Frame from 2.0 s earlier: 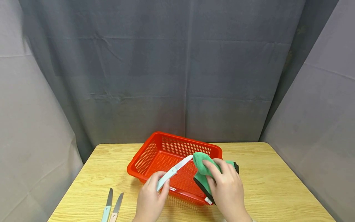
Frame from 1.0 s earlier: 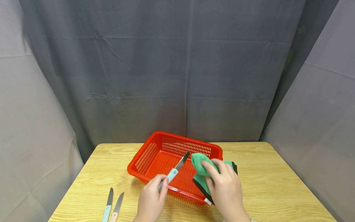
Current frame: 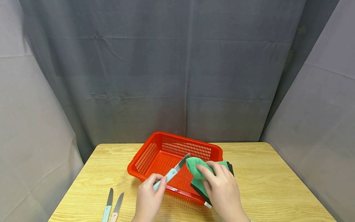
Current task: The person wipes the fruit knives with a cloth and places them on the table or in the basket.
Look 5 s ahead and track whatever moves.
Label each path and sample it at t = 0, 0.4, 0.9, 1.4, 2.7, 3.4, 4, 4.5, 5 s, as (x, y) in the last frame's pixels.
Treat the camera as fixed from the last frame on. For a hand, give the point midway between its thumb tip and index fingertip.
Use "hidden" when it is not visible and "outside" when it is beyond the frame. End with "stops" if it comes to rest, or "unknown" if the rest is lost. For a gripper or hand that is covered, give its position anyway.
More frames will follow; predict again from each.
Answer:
right hand: (204, 171) (201, 174) (200, 175) (201, 174) (204, 171) (198, 175) (203, 171) (208, 167) (206, 168)

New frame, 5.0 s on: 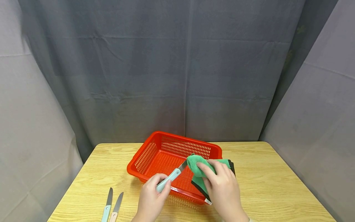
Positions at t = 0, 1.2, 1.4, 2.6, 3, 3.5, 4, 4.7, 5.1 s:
green cloth with black trim: (206, 171) (201, 175) (205, 173) (208, 171) (201, 175) (204, 174) (212, 170) stops
right hand: (206, 168) (199, 173) (204, 169) (207, 167) (199, 173) (202, 171) (211, 165) stops

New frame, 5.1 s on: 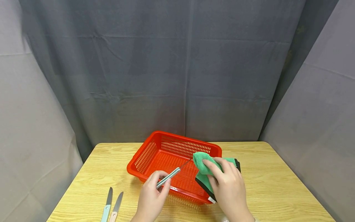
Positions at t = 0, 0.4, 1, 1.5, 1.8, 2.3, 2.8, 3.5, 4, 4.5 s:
light blue-handled fruit knife: (177, 170) (176, 170) (177, 169) (176, 167) (179, 169) (180, 171) (180, 171) (179, 173) (174, 175) (170, 175)
green cloth with black trim: (212, 170) (212, 170) (218, 169) (224, 171) (225, 173) stops
left hand: (176, 176) (175, 175) (175, 173) (175, 168) (178, 168) (180, 170) (181, 169) (180, 171) (179, 169) (169, 167)
right hand: (212, 165) (212, 165) (216, 164) (222, 167) (223, 169) (224, 170) (223, 171) stops

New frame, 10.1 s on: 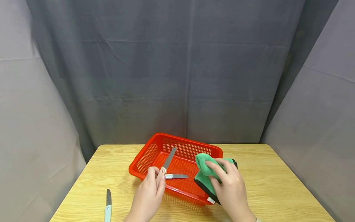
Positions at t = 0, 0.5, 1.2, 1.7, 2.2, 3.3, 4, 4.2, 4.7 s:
green cloth with black trim: (213, 171) (209, 171) (208, 172) (207, 172) (206, 173) (200, 176) (205, 174) (207, 173) (211, 171)
pale pink-handled fruit knife: (164, 169) (169, 173) (173, 170) (175, 171) (175, 172) (178, 172) stops
left hand: (168, 173) (172, 177) (175, 175) stops
right hand: (212, 167) (209, 167) (208, 168) (207, 169) (205, 170) (200, 174) (204, 171) (206, 169) (209, 166)

